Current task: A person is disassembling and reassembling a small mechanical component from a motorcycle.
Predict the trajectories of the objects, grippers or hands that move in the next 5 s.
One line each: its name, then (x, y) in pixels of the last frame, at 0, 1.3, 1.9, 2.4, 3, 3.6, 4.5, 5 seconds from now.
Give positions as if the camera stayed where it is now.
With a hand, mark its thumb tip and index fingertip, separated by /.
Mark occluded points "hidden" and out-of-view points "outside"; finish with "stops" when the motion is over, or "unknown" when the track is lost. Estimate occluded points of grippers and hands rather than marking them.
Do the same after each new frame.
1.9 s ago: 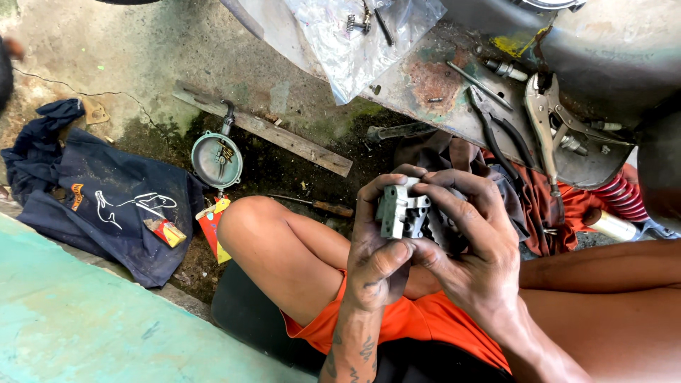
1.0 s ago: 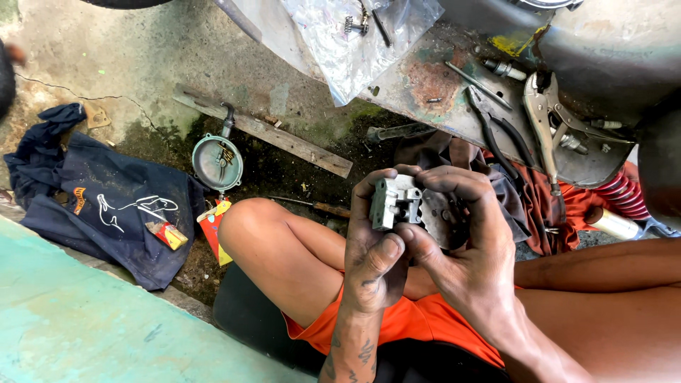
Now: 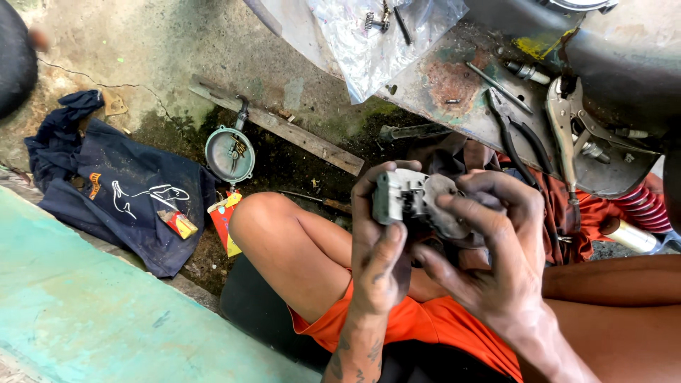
metal gear selector assembly with toothed disc: (424, 204) (436, 209) (444, 210) (438, 212) (403, 210) (402, 205) (400, 217) (406, 222)
left hand: (394, 228)/(393, 172) (411, 234)/(411, 184) (416, 221)/(406, 174) (398, 212)/(406, 173) (363, 210)/(367, 172) (367, 206)/(370, 172) (396, 235)/(378, 187) (404, 241)/(386, 189)
right hand: (422, 251)/(451, 193) (447, 227)/(472, 205) (448, 232)/(485, 195) (445, 229)/(477, 193) (475, 113)/(477, 102) (467, 75)/(483, 76) (437, 201)/(438, 196) (433, 214)/(436, 205)

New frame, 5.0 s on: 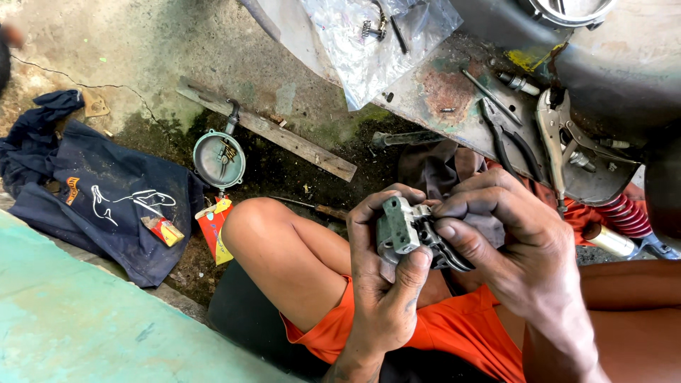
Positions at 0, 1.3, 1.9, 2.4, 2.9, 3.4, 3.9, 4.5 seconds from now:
metal gear selector assembly with toothed disc: (415, 232) (416, 233) (415, 233) (421, 235) (422, 235) (426, 261) (417, 271) (432, 266)
left hand: (417, 253)/(395, 199) (407, 243)/(405, 191) (426, 249)/(420, 206) (408, 236)/(418, 195) (389, 224)/(410, 185) (377, 249)/(432, 199) (368, 244)/(436, 210) (402, 243)/(441, 208)
right hand: (441, 224)/(443, 214) (437, 234)/(430, 201) (444, 237)/(442, 222) (436, 227)/(436, 215) (456, 223)/(444, 205) (485, 258)/(467, 243) (504, 275)/(473, 265) (455, 238)/(446, 196)

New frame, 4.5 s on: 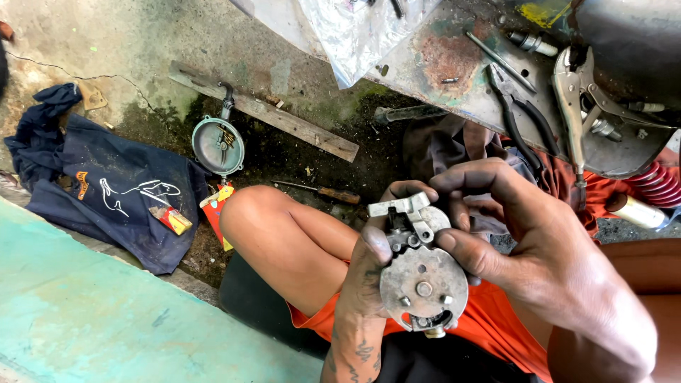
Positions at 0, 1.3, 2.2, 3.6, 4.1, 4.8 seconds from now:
metal gear selector assembly with toothed disc: (419, 266) (420, 264) (425, 273) (405, 253) (411, 262) (417, 245)
left hand: (383, 244)/(432, 198) (375, 242)/(435, 199) (388, 258)/(428, 201) (393, 231)/(429, 193) (397, 238)/(431, 200) (393, 249)/(414, 200)
right hand: (444, 235)/(435, 187) (448, 235)/(433, 189) (448, 240)/(436, 196) (437, 248)/(442, 202) (437, 243)/(445, 210) (447, 250)/(438, 223)

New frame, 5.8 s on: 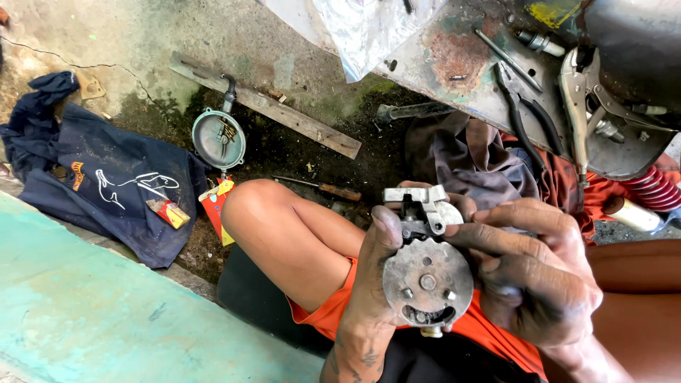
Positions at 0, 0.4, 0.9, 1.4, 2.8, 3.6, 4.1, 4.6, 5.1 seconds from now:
metal gear selector assembly with toothed disc: (426, 262) (434, 278) (428, 278) (432, 277) (416, 279) (429, 241) (429, 234) (430, 237) (435, 237)
left hand: (378, 216)/(431, 195) (387, 246)/(435, 210) (386, 238)/(433, 212) (394, 234)/(432, 211) (386, 232)/(440, 217) (385, 211)/(434, 195) (392, 223)/(411, 176) (431, 244)/(412, 192) (443, 247)/(410, 191)
right hand: (489, 252)/(495, 285) (493, 273)/(507, 296) (479, 276)/(500, 296) (491, 262)/(503, 294) (483, 297)/(490, 315) (501, 241)/(491, 248) (488, 220)/(479, 219) (483, 216)/(479, 215) (488, 213)/(479, 212)

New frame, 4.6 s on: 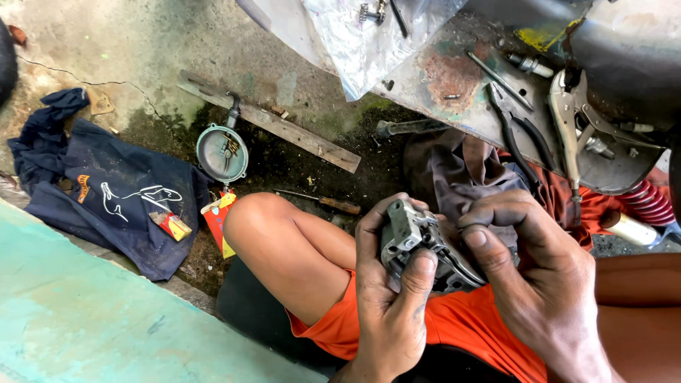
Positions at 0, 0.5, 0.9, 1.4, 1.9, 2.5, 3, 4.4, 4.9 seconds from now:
metal gear selector assembly with toothed disc: (424, 247) (428, 247) (434, 252) (431, 248) (428, 250) (435, 245) (431, 242) (430, 229) (431, 226)
left hand: (424, 253)/(407, 204) (435, 256)/(405, 203) (398, 228)/(421, 193) (408, 243)/(409, 197) (436, 269)/(413, 208) (442, 259)/(422, 201) (441, 256)/(423, 200) (429, 234)/(429, 185) (433, 235)/(424, 183)
right hand: (474, 228)/(471, 227) (479, 224)/(470, 224) (493, 214)/(483, 214) (482, 229)/(478, 224) (467, 241)/(467, 238) (472, 238)/(471, 231) (469, 235)/(477, 226) (463, 224)/(477, 207) (465, 227)/(462, 210)

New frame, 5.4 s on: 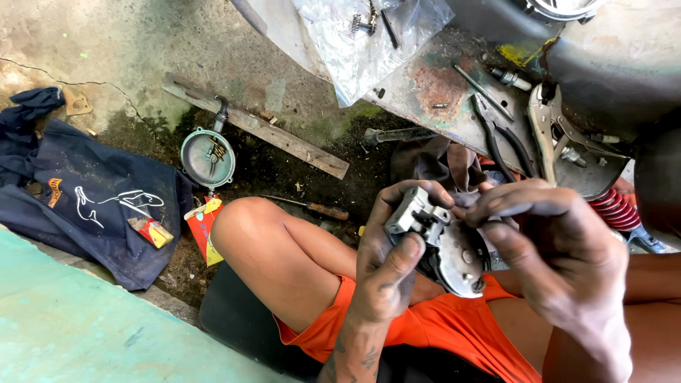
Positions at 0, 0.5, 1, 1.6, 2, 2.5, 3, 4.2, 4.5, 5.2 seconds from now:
metal gear selector assembly with toothed disc: (442, 238) (363, 224) (342, 195) (359, 187) (365, 199) (409, 238) (420, 242) (408, 231) (412, 225) (420, 211)
left hand: (417, 238)/(429, 190) (337, 220)/(352, 185) (324, 188)/(334, 163) (343, 181)/(346, 157) (364, 208)/(353, 159) (414, 253)/(396, 195) (426, 259)/(409, 200) (394, 224)/(398, 188) (389, 212)/(393, 181) (406, 192)/(408, 161)
right hand: (488, 234)/(495, 211) (521, 159)/(517, 157) (387, 183)/(390, 179) (376, 189)/(384, 185) (418, 170)/(421, 165) (444, 232)/(447, 225) (453, 241)/(450, 234) (434, 222)/(429, 213) (452, 206)/(440, 197) (483, 160)/(508, 144)

